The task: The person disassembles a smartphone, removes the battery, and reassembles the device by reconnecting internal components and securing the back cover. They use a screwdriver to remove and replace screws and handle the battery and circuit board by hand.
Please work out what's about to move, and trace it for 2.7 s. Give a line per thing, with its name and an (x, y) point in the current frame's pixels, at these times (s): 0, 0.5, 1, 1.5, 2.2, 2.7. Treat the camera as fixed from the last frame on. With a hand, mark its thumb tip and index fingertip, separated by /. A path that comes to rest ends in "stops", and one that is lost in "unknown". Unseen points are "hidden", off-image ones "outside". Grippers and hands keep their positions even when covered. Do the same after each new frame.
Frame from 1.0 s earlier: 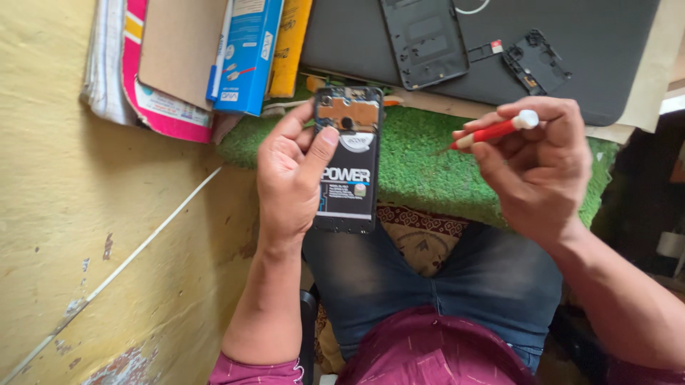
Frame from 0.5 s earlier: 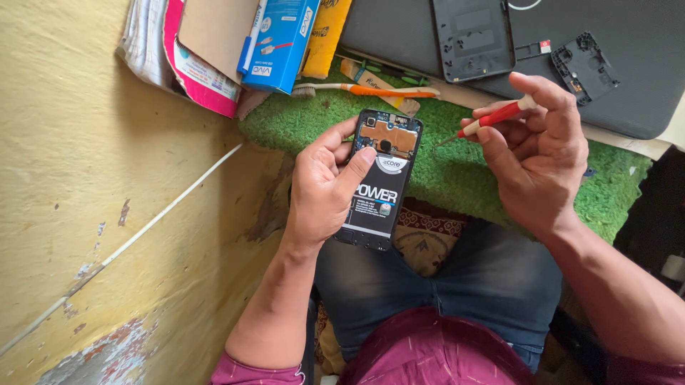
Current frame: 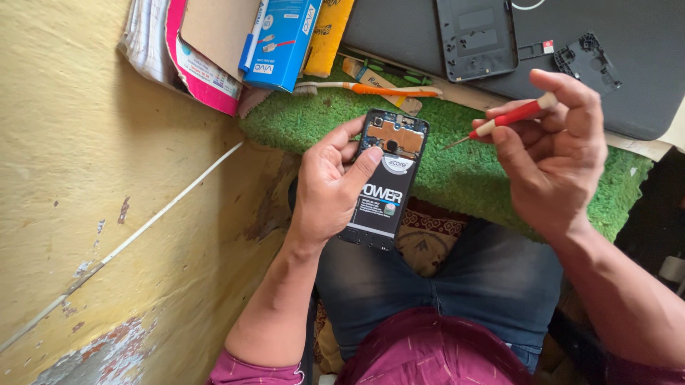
black smartphone with exposed battery: (384, 180) (434, 192) (441, 184) (442, 180) stops
red and white screwdriver: (505, 120) (564, 133) (561, 134) (565, 130) (539, 139) (539, 140)
left hand: (377, 151)/(379, 116) (429, 167)/(422, 122) (441, 160)/(435, 113) stops
right hand: (504, 128)/(540, 79) (561, 141)/(610, 94) (558, 140)/(604, 99) (561, 140)/(608, 101) (537, 147)/(576, 107) (539, 147)/(578, 107)

